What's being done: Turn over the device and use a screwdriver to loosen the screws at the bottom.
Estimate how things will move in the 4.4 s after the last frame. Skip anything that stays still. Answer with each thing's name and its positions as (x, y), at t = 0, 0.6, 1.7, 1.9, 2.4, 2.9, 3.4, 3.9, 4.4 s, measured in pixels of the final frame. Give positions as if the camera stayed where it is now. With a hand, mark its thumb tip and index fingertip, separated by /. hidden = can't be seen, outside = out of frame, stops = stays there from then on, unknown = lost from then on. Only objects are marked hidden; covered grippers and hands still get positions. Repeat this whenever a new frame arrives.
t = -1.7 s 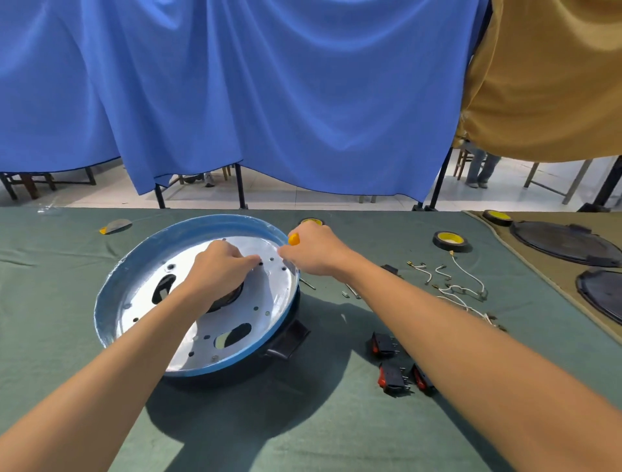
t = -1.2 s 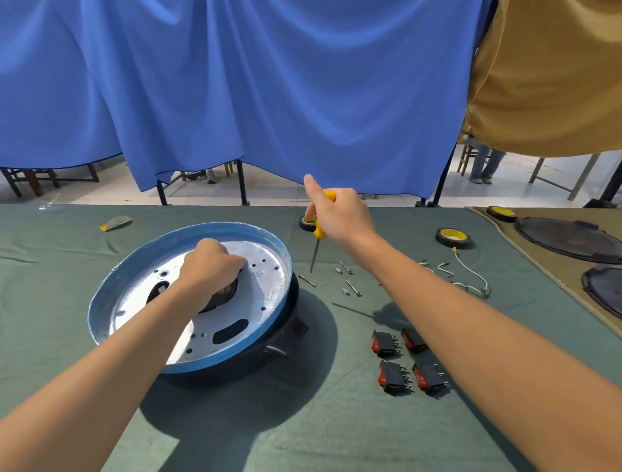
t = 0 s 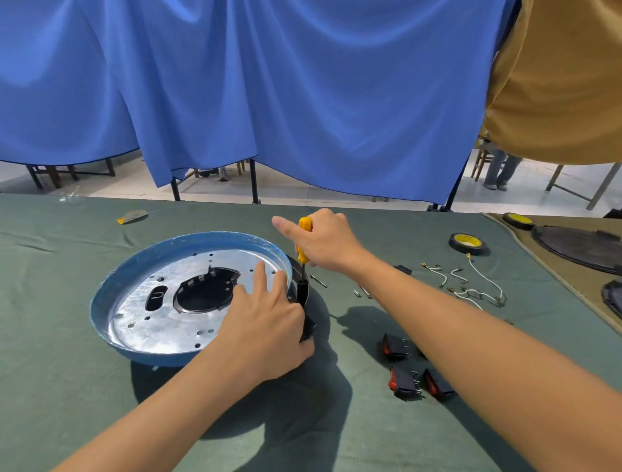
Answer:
round blue and black cooker base: (196, 300) (193, 287) (190, 277) (188, 278) (193, 285) (191, 285) (201, 284) (216, 280) (226, 296)
yellow-handled screwdriver: (303, 258) (288, 215) (310, 279) (327, 260) (320, 256) (324, 254) (340, 327) (330, 328) (354, 315)
left hand: (315, 329)/(279, 324) (307, 288)/(276, 290) (306, 278)/(283, 276) (307, 287)/(282, 283) (315, 302)/(286, 289) (321, 309)/(296, 270) (261, 329)/(256, 267) (267, 326)/(267, 268) (296, 335)/(278, 267)
right hand: (273, 214)/(305, 250) (252, 176)/(296, 209) (303, 296)/(307, 293) (321, 280)/(323, 279) (316, 272)/(312, 271) (318, 262)/(323, 272) (302, 313)/(306, 307) (308, 309)/(300, 306) (324, 295)/(312, 297)

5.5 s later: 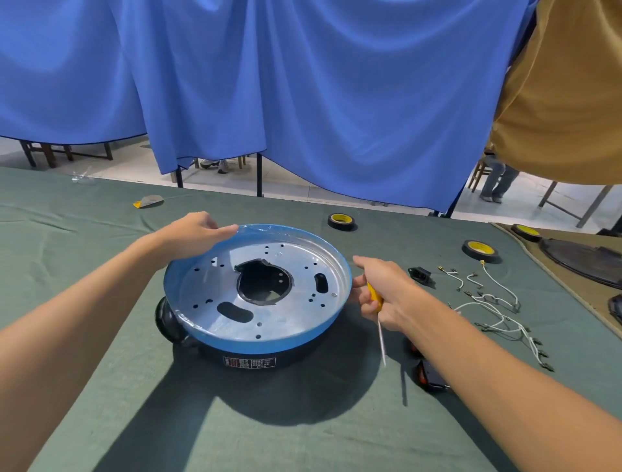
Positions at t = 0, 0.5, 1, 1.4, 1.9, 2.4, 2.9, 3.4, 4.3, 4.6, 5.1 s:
round blue and black cooker base: (258, 294) (247, 310) (248, 303) (248, 306) (256, 310) (246, 315) (243, 321) (241, 323) (240, 321) (242, 320) (246, 316)
yellow-handled screwdriver: (377, 308) (382, 322) (370, 297) (377, 307) (381, 232) (318, 219) (314, 219) (307, 220) (306, 221) (306, 221) (313, 221)
left hand: (238, 224)/(211, 237) (239, 225)/(222, 244) (230, 241)/(206, 248) (226, 230)/(192, 252) (298, 255)/(271, 246) (310, 301)/(296, 270) (310, 302)/(301, 266) (309, 301)/(300, 267) (309, 301)/(302, 264) (306, 303)/(300, 265) (301, 308)/(298, 277)
right hand: (353, 266)/(345, 278) (343, 257)/(343, 292) (329, 241)/(330, 272) (328, 250)/(328, 284) (373, 193)/(368, 189) (318, 182)/(324, 188) (310, 187)/(317, 190) (299, 195)/(303, 183) (290, 200)/(297, 172) (300, 205)/(295, 178) (309, 204)/(318, 209)

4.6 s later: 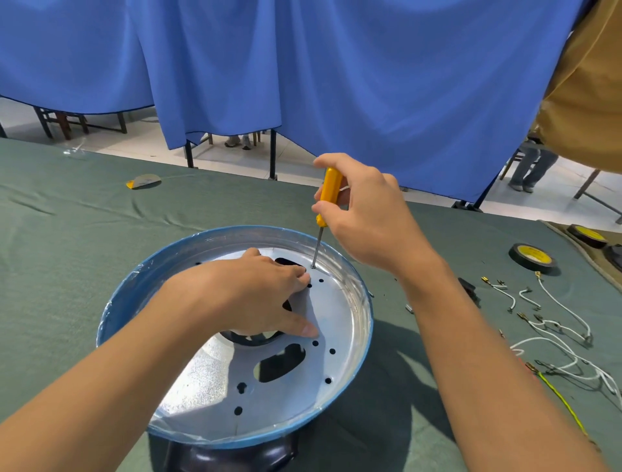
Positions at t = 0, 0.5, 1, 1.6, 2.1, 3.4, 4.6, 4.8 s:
left hand: (318, 328)/(313, 272) (311, 336)/(309, 287) (311, 333)/(302, 288) (309, 333)/(303, 288) (309, 334)/(307, 282) stops
right hand: (316, 199)/(311, 162) (328, 198)/(339, 204) (309, 215)/(338, 213) (325, 221)/(325, 220) (294, 214)/(327, 216) (306, 226)/(327, 222) (292, 224)/(338, 222) (323, 204)/(352, 225)

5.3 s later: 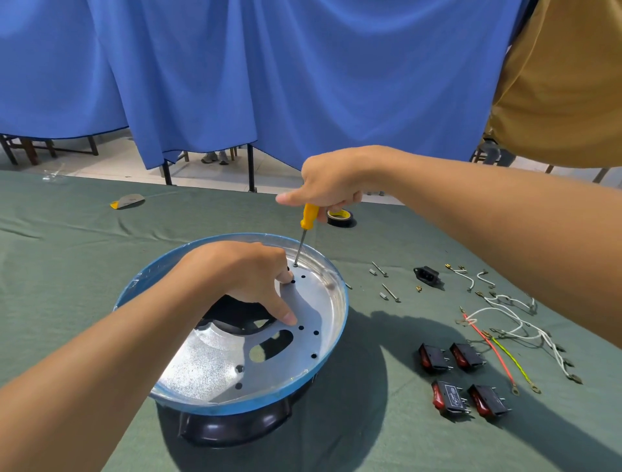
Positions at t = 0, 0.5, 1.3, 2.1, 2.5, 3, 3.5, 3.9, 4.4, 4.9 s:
right hand: (280, 205)/(324, 215) (292, 213)/(313, 210) (285, 201)/(305, 206) (287, 189)/(310, 204) (296, 201)/(304, 203) (295, 194)/(307, 202) (296, 187)/(312, 196) (288, 196)/(306, 202) (296, 196)/(305, 204) (293, 196)/(310, 202)

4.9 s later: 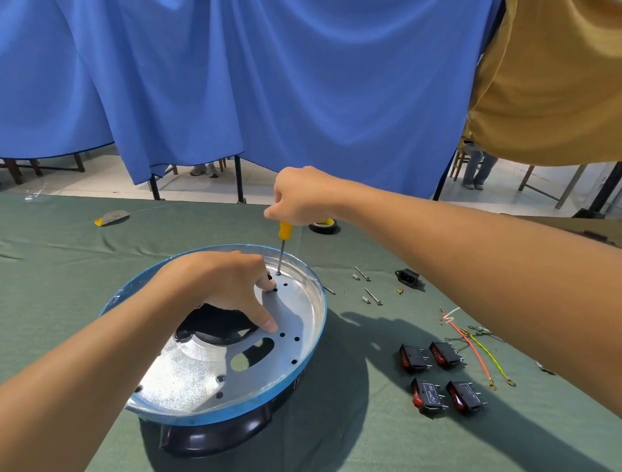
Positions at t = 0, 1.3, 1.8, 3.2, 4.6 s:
yellow-handled screwdriver: (285, 233) (281, 231) (284, 232) (285, 230) (297, 228)
left hand: (277, 330)/(275, 286) (277, 330)/(274, 285) (278, 330)/(275, 285) (275, 279)/(272, 271) (281, 266)/(273, 267)
right hand: (272, 207)/(289, 212) (269, 203)/(286, 211) (281, 212)/(292, 210) (265, 204)/(294, 209) (286, 198)/(297, 202)

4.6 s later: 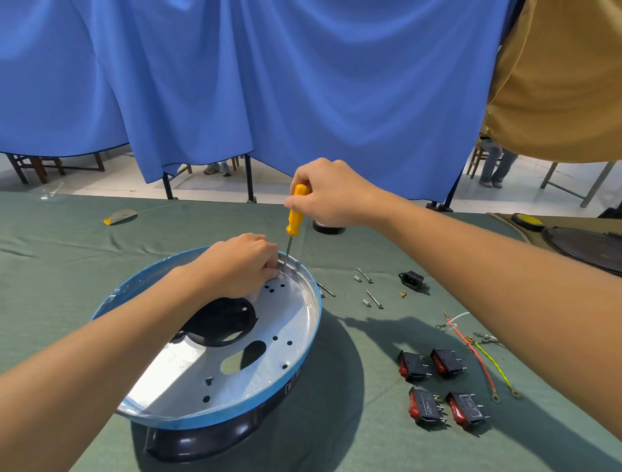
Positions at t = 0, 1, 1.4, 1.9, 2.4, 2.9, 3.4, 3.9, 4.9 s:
round blue and black cooker base: (207, 346) (206, 340) (204, 334) stops
left hand: (279, 267)/(272, 267) (313, 352)/(288, 297) (285, 379)/(294, 320) (287, 379)/(303, 302) (305, 365)/(300, 301) (308, 317)/(310, 282) (310, 317)/(310, 284) (307, 324)/(307, 288) (309, 324)/(307, 288)
right hand: (282, 198)/(295, 203) (266, 200)/(286, 209) (275, 200)/(295, 211) (279, 202)/(299, 212) (277, 216)/(312, 217) (271, 232)/(292, 222) (285, 223)/(297, 226) (286, 225)/(312, 227) (285, 216)/(302, 219)

